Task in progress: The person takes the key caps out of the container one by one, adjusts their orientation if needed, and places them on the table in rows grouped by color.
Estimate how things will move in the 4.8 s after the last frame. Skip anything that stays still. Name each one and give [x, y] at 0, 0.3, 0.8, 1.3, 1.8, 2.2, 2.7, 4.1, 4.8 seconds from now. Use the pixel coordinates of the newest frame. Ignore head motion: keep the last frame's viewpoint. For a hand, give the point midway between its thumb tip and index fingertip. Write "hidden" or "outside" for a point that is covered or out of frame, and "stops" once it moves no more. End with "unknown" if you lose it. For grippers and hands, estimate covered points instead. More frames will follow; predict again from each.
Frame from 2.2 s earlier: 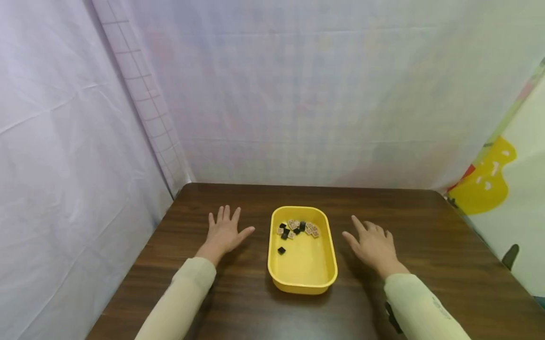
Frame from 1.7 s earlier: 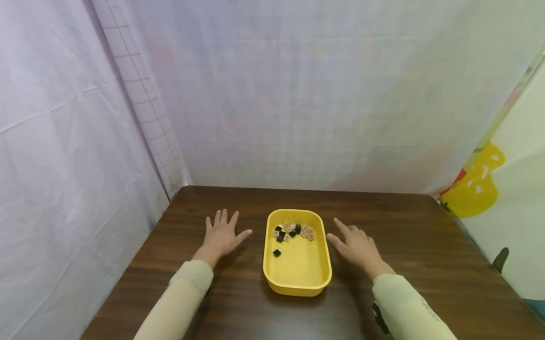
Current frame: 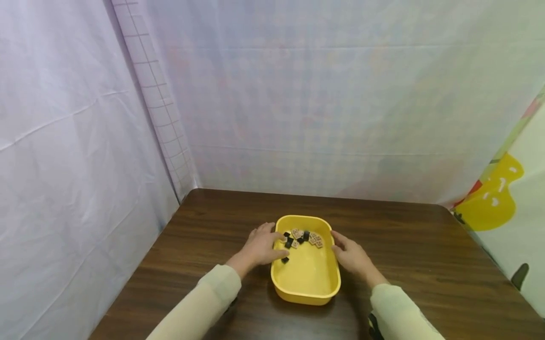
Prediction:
black key cap: [285, 260] hidden hidden hidden [286, 245] [288, 234] [293, 237] [252, 235] [254, 238]
left hand: [294, 243] [296, 249] [292, 252] [291, 254] [296, 250] [300, 232] [303, 238] [260, 235] [263, 236]

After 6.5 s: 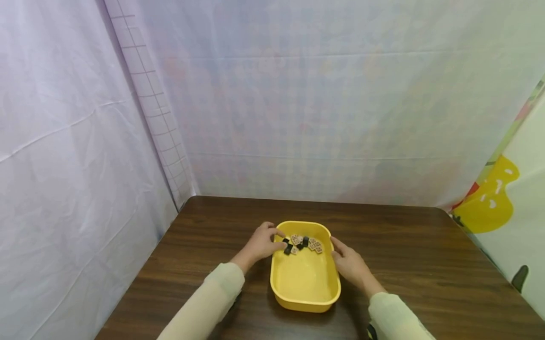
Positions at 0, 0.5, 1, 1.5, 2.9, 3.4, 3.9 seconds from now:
black key cap: [287, 251] [287, 251] [287, 251] [288, 252] [289, 248] [280, 224] [249, 230]
left hand: [293, 238] [296, 246] [296, 249] [295, 251] [298, 250] [289, 225] [258, 230]

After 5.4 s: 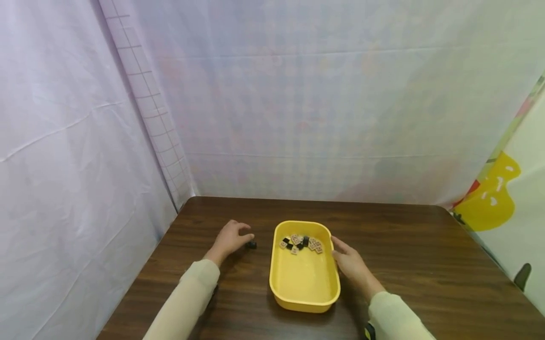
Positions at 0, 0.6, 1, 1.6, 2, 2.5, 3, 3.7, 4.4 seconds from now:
black key cap: [290, 246] [290, 246] [290, 246] [290, 246] [290, 247] [290, 248] [289, 249] [293, 242] [292, 229]
left hand: [261, 231] [291, 229] [297, 235] [298, 243] [298, 246] [297, 247] [297, 248] [300, 241] [299, 229]

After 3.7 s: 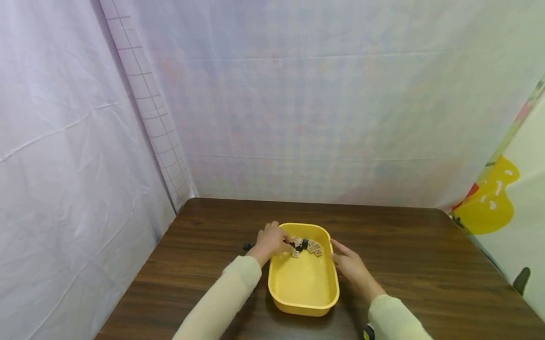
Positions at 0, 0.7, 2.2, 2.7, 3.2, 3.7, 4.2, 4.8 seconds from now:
black key cap: [292, 245] [291, 231] [262, 222] [241, 227] [238, 240] [242, 245] [240, 245] hidden
left hand: [299, 244] [298, 232] [274, 220] [253, 226] [248, 239] [252, 244] [250, 244] [260, 229]

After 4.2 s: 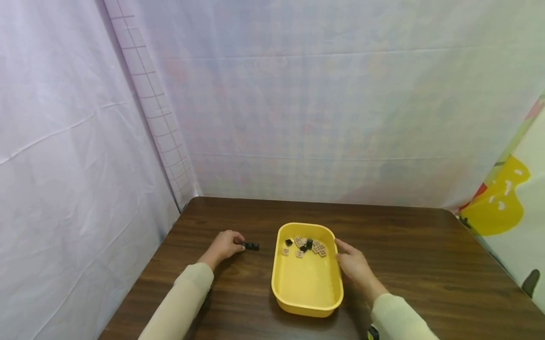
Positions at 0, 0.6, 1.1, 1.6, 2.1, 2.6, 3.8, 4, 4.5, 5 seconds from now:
black key cap: [289, 243] [289, 243] [289, 243] hidden hidden hidden [296, 228] [295, 228] [290, 224] [276, 225]
left hand: [253, 243] [263, 229] [294, 230] [299, 236] [297, 241] [296, 242] [304, 227] [304, 227] [301, 223] [285, 223]

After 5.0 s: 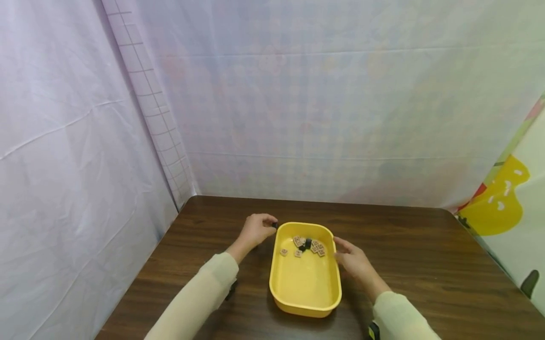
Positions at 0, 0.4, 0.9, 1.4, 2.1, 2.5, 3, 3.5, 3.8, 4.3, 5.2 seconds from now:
black key cap: [275, 225] [248, 227] [235, 240] [237, 244] stops
black key cap: [302, 247] [302, 247] [302, 247] [302, 247] [302, 247] [302, 247] [302, 247] [302, 250] [302, 250] [300, 249] [300, 236]
left hand: [284, 223] [259, 226] [244, 241] [245, 243] [254, 226] [288, 224] [310, 241] [308, 246] [308, 248] [309, 249] [309, 236]

